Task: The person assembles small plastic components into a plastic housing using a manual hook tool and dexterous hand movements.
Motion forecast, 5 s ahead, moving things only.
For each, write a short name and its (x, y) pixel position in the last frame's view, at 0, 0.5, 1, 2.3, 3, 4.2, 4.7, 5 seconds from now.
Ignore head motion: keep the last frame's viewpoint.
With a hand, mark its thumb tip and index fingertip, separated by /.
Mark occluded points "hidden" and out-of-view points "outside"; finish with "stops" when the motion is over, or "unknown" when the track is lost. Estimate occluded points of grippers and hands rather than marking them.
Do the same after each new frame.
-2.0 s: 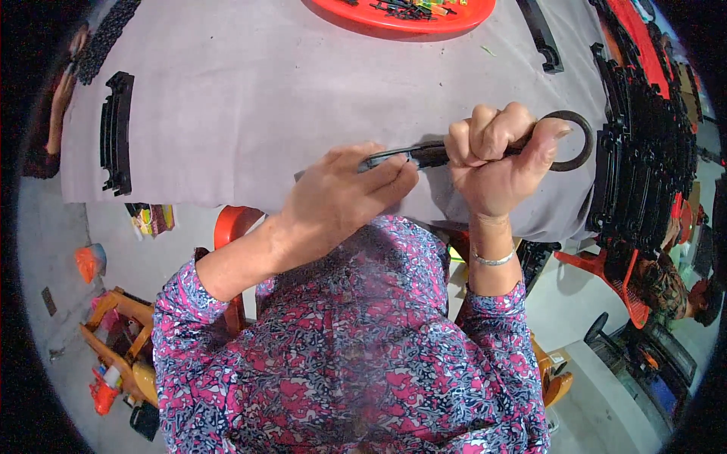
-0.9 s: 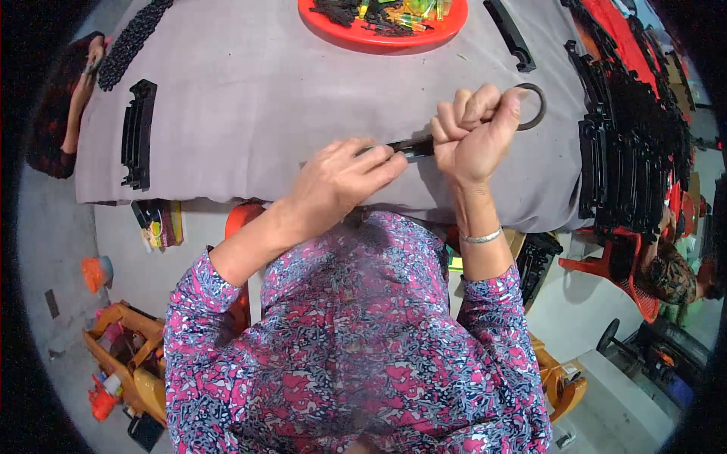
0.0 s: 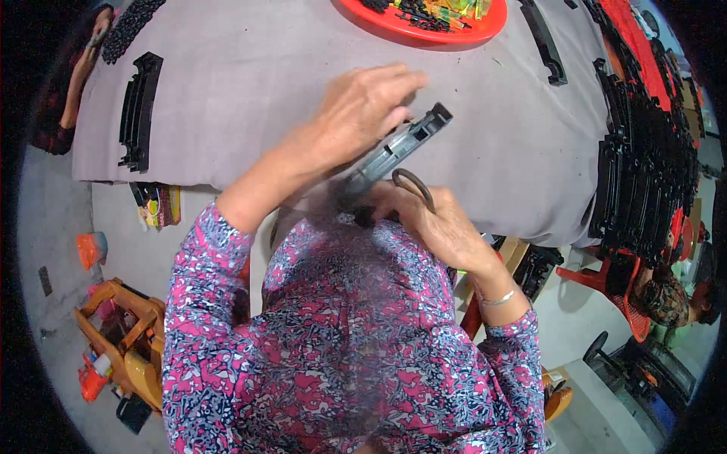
metal hook tool with loop handle: (429, 211) (543, 177) (499, 129) (489, 130) (485, 126) (490, 145) (484, 139) (484, 139)
left hand: (399, 111)/(418, 81) (369, 181)/(374, 144) (374, 172)/(394, 145) (379, 179)/(392, 159) (377, 175)/(390, 159) (363, 167)/(370, 135) (361, 164)/(375, 134) (365, 160)/(376, 128)
right hand: (399, 189)/(386, 197) (608, 140)/(562, 161) (574, 102)/(514, 120) (561, 99)/(503, 122) (546, 94)/(498, 122) (498, 96)/(508, 103) (420, 169)/(429, 145) (419, 170)/(427, 141)

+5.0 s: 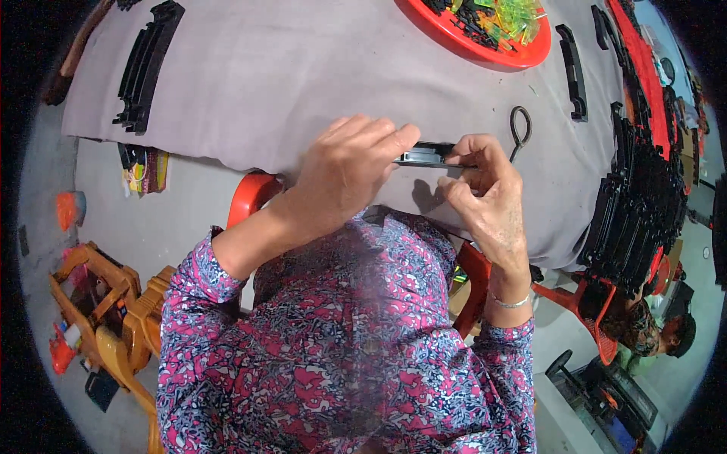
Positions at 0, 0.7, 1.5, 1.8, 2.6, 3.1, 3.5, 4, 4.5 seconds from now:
long black plastic housing: (416, 154) (191, 52) (165, 65) stops
long black plastic housing: (574, 72) (574, 72) (574, 72) (570, 66) (427, 130) (420, 127) (409, 126) (411, 126) (419, 160)
left hand: (392, 163)/(411, 132) (190, 80)/(168, 65) (204, 71)/(183, 45) (311, 102)/(313, 78) (407, 146)/(439, 97) (392, 130)/(413, 108) (382, 114)/(411, 76) (389, 152)/(413, 109) (402, 166)/(435, 137)
right hand: (445, 182)/(457, 155) (453, 153)/(455, 149) (567, 121)/(574, 121) (564, 90)/(588, 98) (461, 149)/(460, 139) (454, 143)/(459, 132) (411, 185)/(426, 151) (465, 137)/(458, 126) (499, 49)/(500, 42)

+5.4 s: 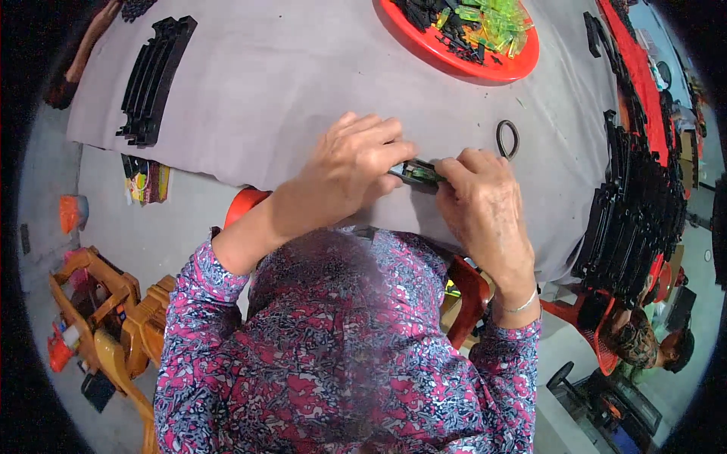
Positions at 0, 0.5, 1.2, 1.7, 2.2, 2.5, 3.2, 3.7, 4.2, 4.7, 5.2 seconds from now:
metal hook tool with loop handle: (500, 173) (500, 173) (500, 173) (500, 173) (500, 173) (496, 178) (521, 171) (543, 175) (486, 163) (511, 168) (552, 162)
small translucent green plastic insert: (421, 171) (420, 167) (419, 164) (418, 164) (418, 167) (415, 166) (415, 168) (415, 167) (407, 164) (414, 165) (414, 166)
left hand: (405, 189)/(405, 153) (405, 182)/(407, 152) (408, 164)/(409, 152) (406, 161)/(406, 152) (403, 169)/(411, 144) (386, 185)/(404, 152) (387, 179)/(401, 157) (393, 184)/(399, 155) (392, 182)/(399, 157) (403, 183)/(402, 154) (390, 178)/(402, 153)
right hand: (445, 193)/(444, 178) (445, 191)/(441, 176) (435, 175)/(440, 173) (430, 195)/(432, 171) (448, 192)/(454, 176) (504, 163)/(523, 154) (521, 158)/(517, 149) (617, 166)/(560, 179) (525, 125)/(496, 162) (557, 140)/(521, 170) (612, 136)/(575, 156)

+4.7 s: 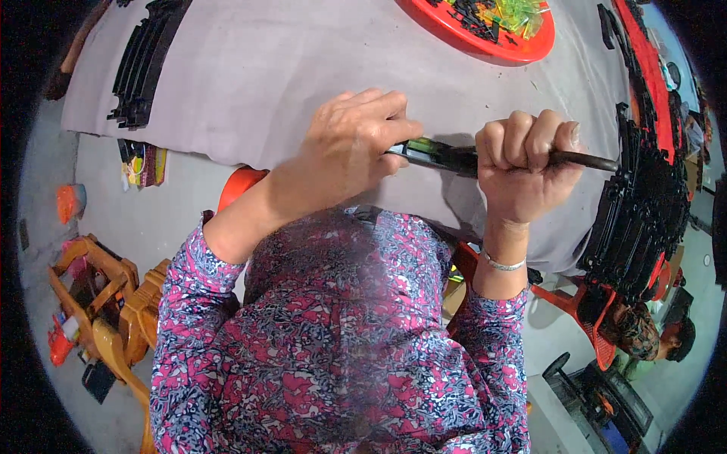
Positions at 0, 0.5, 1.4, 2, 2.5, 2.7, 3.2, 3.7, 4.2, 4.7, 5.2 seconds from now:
metal hook tool with loop handle: (528, 154) (573, 152) (536, 138) stops
small flat black plastic strip: hidden hidden hidden hidden hidden hidden hidden (446, 130) (449, 128) (462, 150) (431, 151)
left hand: (411, 165)/(410, 133) (396, 158)/(410, 133) (396, 160)/(411, 135) (396, 159)/(412, 135) (395, 160)/(412, 134) (395, 159)/(413, 135) (397, 157)/(415, 133) (426, 138)/(435, 114) (433, 140)/(438, 128) (406, 158)/(424, 123) (405, 169)/(420, 137)
right hand: (579, 128)/(539, 157) (632, 131)/(594, 147) (518, 43)/(519, 44) (487, 24)/(496, 27) (487, 26)/(494, 26) (487, 26)/(493, 29) (506, 21)/(508, 17) (458, 155)/(463, 140) (472, 139)/(480, 122) (476, 149)/(479, 147) (454, 150)/(458, 151)

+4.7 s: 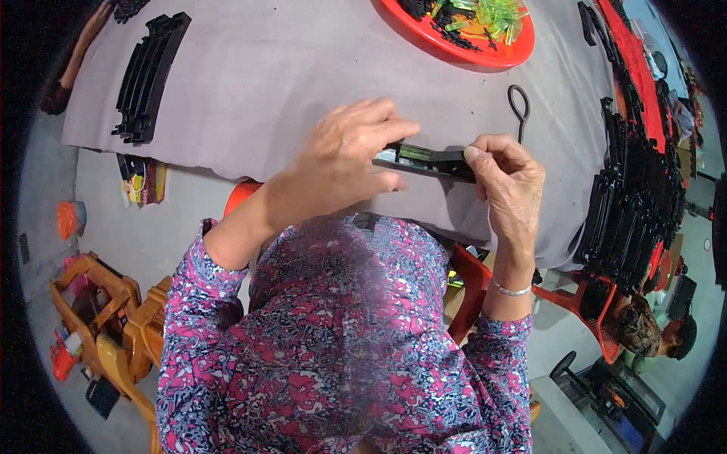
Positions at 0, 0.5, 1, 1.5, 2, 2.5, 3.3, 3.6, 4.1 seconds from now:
metal hook tool with loop handle: (520, 136) (520, 136) (520, 136) (520, 136) (520, 136) (520, 136) (520, 136) (518, 142) (538, 146)
small flat black plastic strip: (450, 155) (421, 158) (420, 157) (423, 156) hidden hidden hidden hidden hidden
left hand: (398, 165)/(412, 132) (397, 177)/(410, 146) (389, 177)/(405, 139) (390, 180)/(405, 165) (388, 179)/(405, 164) (385, 176)/(401, 160) (390, 176)/(397, 162) (409, 181)/(428, 168) (408, 185)/(437, 169)
right hand: (463, 153)/(466, 151) (443, 156)/(447, 157) (445, 157)/(451, 155) (444, 160)/(450, 156) (438, 171)/(450, 148) (414, 179)/(414, 163) (516, 146)/(526, 136) (517, 130)/(526, 122) (541, 137)/(530, 127)

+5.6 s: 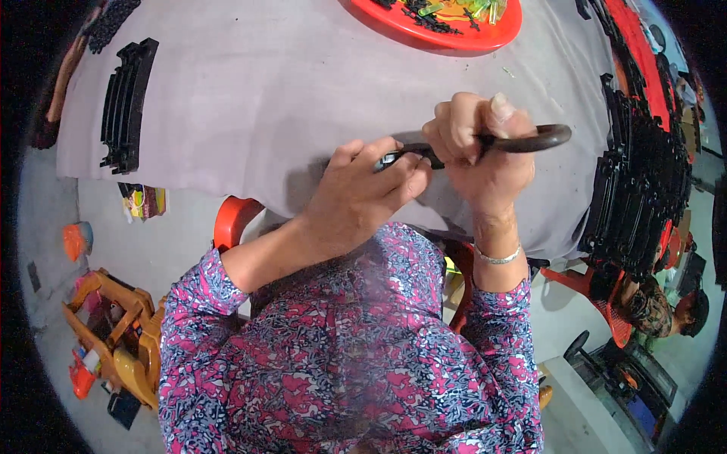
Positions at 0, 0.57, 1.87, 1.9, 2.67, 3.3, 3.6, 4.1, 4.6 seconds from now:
metal hook tool with loop handle: (483, 143) (498, 142) (508, 144) (509, 144) (517, 143) (524, 143) (496, 124) (491, 121) (486, 118)
left hand: (401, 194)/(428, 172) (399, 195)/(423, 174) (390, 177)/(414, 161) (390, 176)/(415, 162) (368, 111)/(410, 85) (391, 202)/(393, 157) (384, 198)/(394, 176) (375, 194)/(392, 173) (378, 190)/(397, 174)
right hand: (491, 98)/(468, 149) (529, 113)/(500, 151) (571, 124)/(516, 148) (571, 121)/(520, 145) (412, 215)/(393, 202) (592, 114)/(554, 148) (549, 84)/(516, 124) (540, 78)/(512, 120) (527, 73)/(506, 117)

